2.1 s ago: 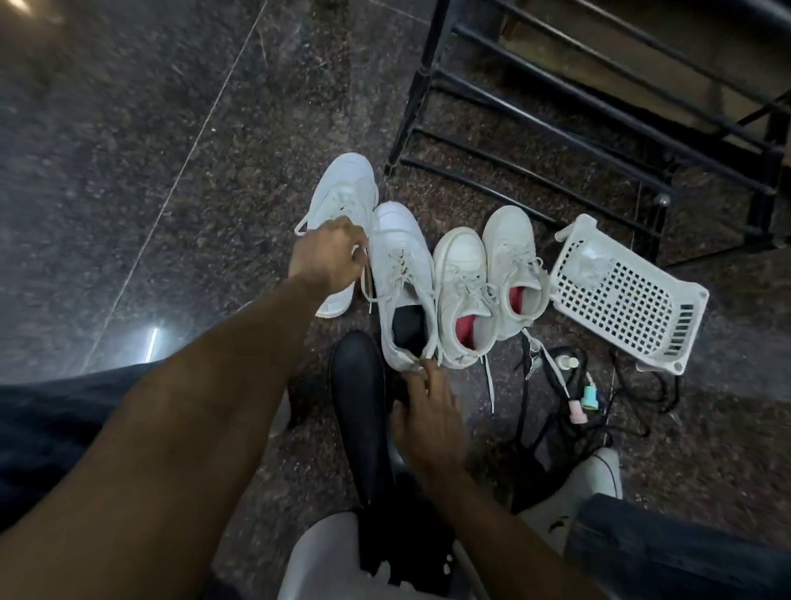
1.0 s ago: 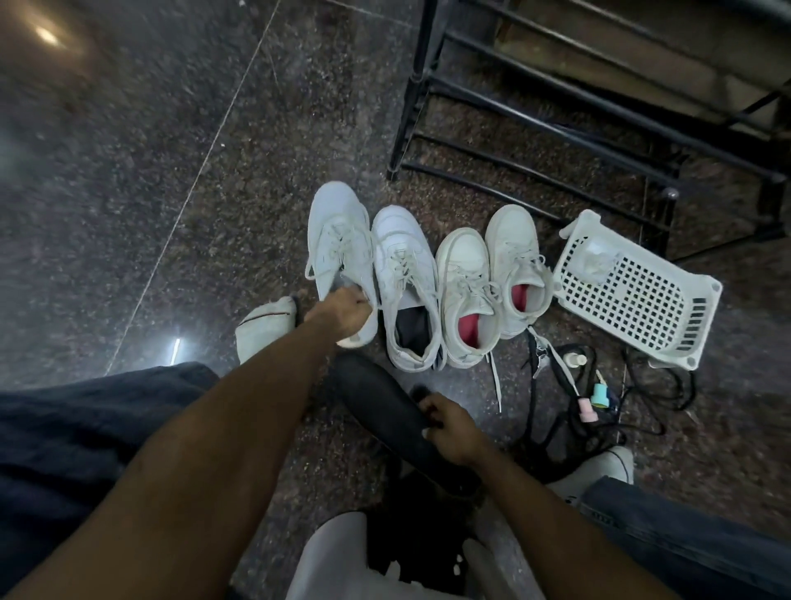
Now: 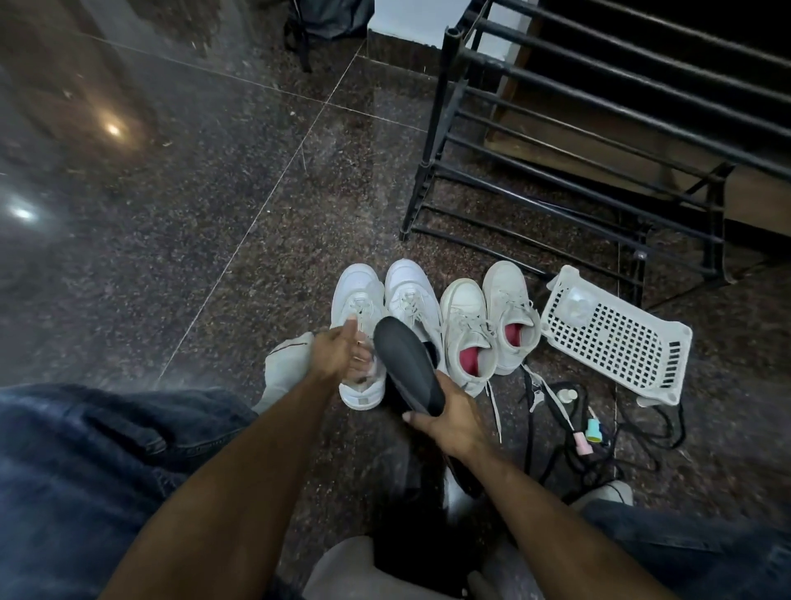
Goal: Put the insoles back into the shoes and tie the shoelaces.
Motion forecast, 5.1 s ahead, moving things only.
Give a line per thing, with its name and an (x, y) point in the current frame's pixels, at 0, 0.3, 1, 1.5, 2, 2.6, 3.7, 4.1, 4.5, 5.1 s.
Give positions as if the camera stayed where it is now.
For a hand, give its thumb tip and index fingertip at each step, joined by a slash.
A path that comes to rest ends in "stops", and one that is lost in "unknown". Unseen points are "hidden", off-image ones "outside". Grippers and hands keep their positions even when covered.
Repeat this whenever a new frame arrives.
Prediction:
black insole: (424, 393) (424, 367) (376, 350) (382, 345) (379, 347) (395, 386) (379, 364) (368, 351) stops
left hand: (355, 315)/(364, 342) (354, 356)/(357, 351) (340, 356)/(351, 355) (352, 347)/(350, 344) (355, 329)/(352, 326) (360, 328)/(353, 331) stops
right hand: (403, 415)/(424, 374) (408, 387)/(428, 365) (364, 352)/(380, 347) (370, 349)/(386, 346) (363, 352)/(387, 345) (394, 386)/(407, 372) (393, 387)/(401, 380) (381, 370)/(379, 369) (368, 362)/(370, 372) (386, 369)/(378, 350)

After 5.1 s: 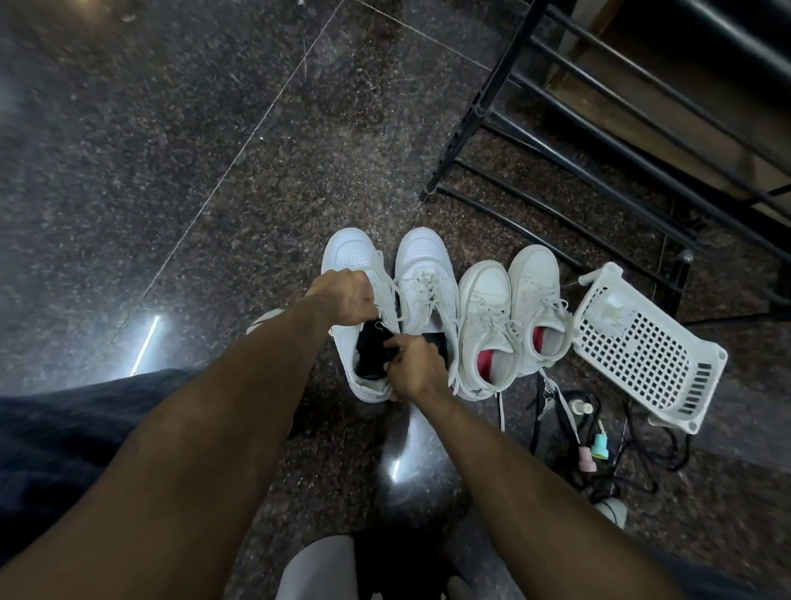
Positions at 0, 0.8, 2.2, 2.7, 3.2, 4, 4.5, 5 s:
left hand: (371, 310)/(358, 315) (370, 310)/(356, 314) (373, 310)/(358, 313) (374, 310)/(358, 314) (375, 310)/(361, 314) (373, 312)/(361, 318) (372, 325)/(369, 317) (359, 360)/(346, 349)
right hand: (391, 365)/(383, 339) (369, 392)/(381, 376) (361, 389)/(367, 385) (378, 390)/(379, 374) (358, 391)/(369, 379) (377, 387)/(377, 378) (380, 404)/(365, 379) (434, 409)/(427, 369)

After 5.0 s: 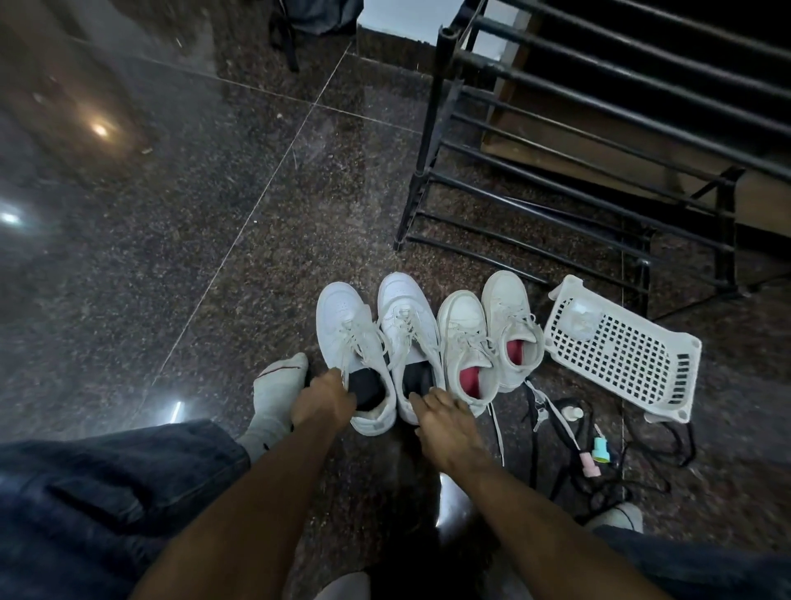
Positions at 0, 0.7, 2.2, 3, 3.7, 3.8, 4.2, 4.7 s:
white sneaker: (353, 355) (363, 380) (377, 467) (376, 443) (379, 458) (380, 459) (383, 469) (393, 490)
white sneaker: (409, 345) (413, 322) stops
black insole: (366, 387) (372, 422) (385, 508) (385, 497) (393, 507) (394, 508) (394, 510) (403, 525)
left hand: (352, 393)/(340, 386) (353, 409)/(342, 405) (305, 338)/(293, 348) (372, 451)/(373, 438) (378, 483)/(376, 468) (377, 483)/(368, 465) (342, 451)/(340, 440) (422, 391)/(430, 400)
right hand: (425, 428)/(415, 392) (371, 445)/(381, 420) (452, 457)/(472, 463) (408, 464)/(403, 459) (412, 478)/(414, 472) (416, 480)/(416, 482) (455, 471)/(454, 473) (443, 438)/(449, 453)

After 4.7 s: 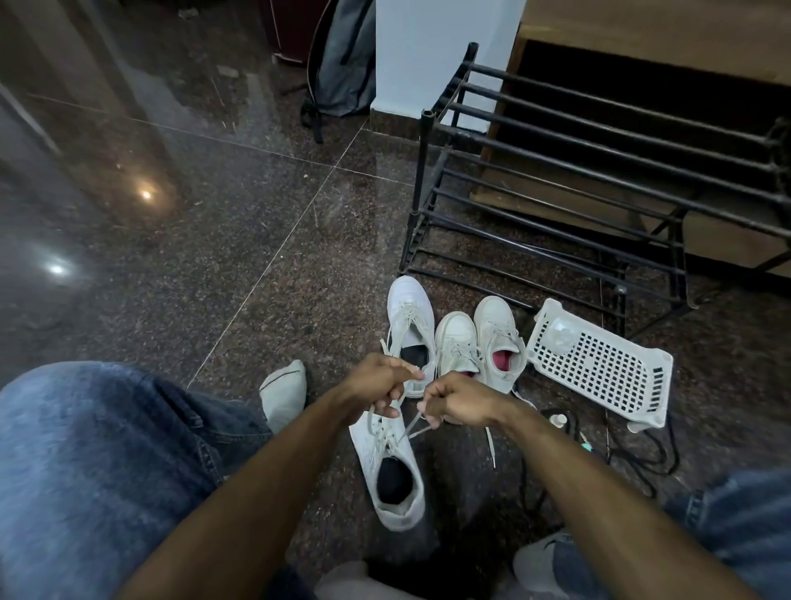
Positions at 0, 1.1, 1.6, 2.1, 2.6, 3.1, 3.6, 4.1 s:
white sneaker: (387, 452) (388, 450) (391, 451) (392, 448) (388, 440) (391, 437) stops
left hand: (412, 373)/(419, 381) (498, 310)/(476, 342) (423, 362)/(431, 371) (443, 369)/(452, 356) (303, 396)/(299, 369) (380, 451)/(377, 438) (378, 451)/(367, 452) (366, 424)/(366, 427)
right hand: (429, 410)/(432, 418) (452, 361)/(449, 364) (432, 338)/(431, 362) (436, 347)/(445, 369) (532, 366)/(533, 378) (425, 444)/(417, 439) (425, 439)/(421, 443) (434, 424)/(444, 434)

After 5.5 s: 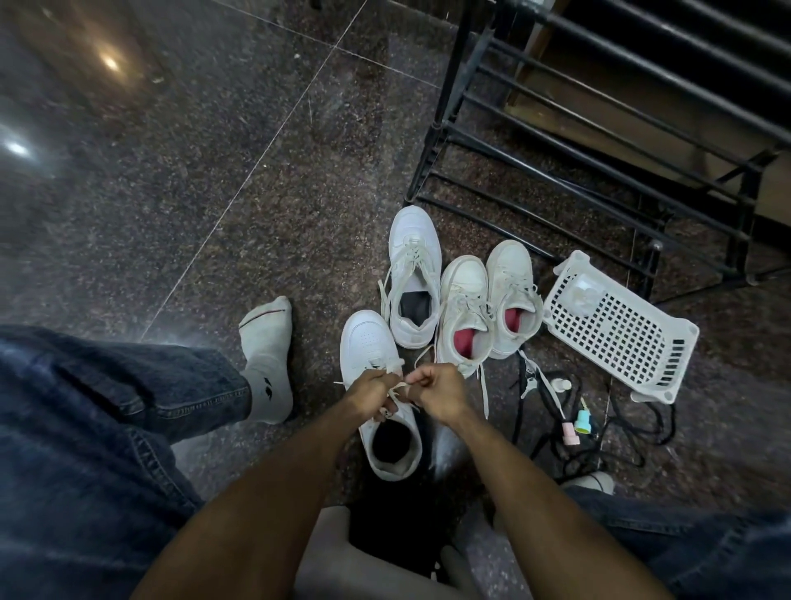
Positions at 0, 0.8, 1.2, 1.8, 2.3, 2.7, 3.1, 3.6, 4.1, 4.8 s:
white sneaker: (381, 395) (380, 395) (379, 396) (380, 396) (381, 396) (381, 396) (381, 397) (382, 397) (373, 389) (336, 270)
black insole: (392, 440) (391, 441) (390, 442) (391, 442) (393, 442) (393, 443) (393, 443) (393, 441) (384, 438) (335, 299)
left hand: (397, 377)/(402, 389) (392, 362)/(405, 371) (376, 408)/(379, 407) (393, 404)/(387, 400) (384, 394)/(382, 391) (390, 403)/(387, 399) (390, 398)/(372, 393) (367, 419)/(360, 429) (360, 425)/(351, 416) (317, 296)/(309, 291)
right hand: (403, 397)/(402, 387) (385, 407)/(382, 414) (394, 402)/(391, 404) (384, 412)/(377, 405) (405, 411)/(396, 411) (405, 411)/(398, 412) (407, 400)/(399, 400) (436, 415)/(422, 410) (399, 429)/(404, 424) (401, 349)/(407, 309)

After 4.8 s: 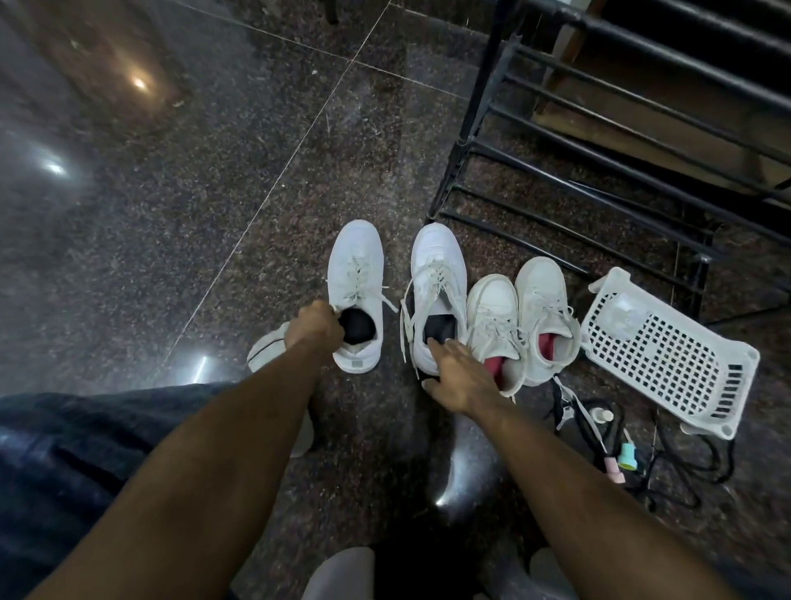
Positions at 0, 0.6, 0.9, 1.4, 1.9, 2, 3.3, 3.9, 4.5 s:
white sneaker: (438, 298) (430, 405) (430, 418) (428, 415) (431, 440) (431, 450) (430, 444) (431, 439) (426, 446)
left hand: (337, 323)/(329, 317) (412, 435)/(412, 403) (412, 435)/(414, 420) (413, 428)/(399, 424) (386, 424)/(374, 422) (394, 433)/(382, 433) (429, 451)/(437, 431) (426, 447)/(428, 431) (433, 469)/(430, 464)
right hand: (426, 380)/(432, 336) (420, 506)/(414, 480) (451, 454)/(439, 453) (454, 446)/(455, 444) (494, 473)/(510, 470) (489, 486)/(504, 481) (446, 469)/(458, 461) (445, 471)/(448, 465) (444, 474)/(444, 467)

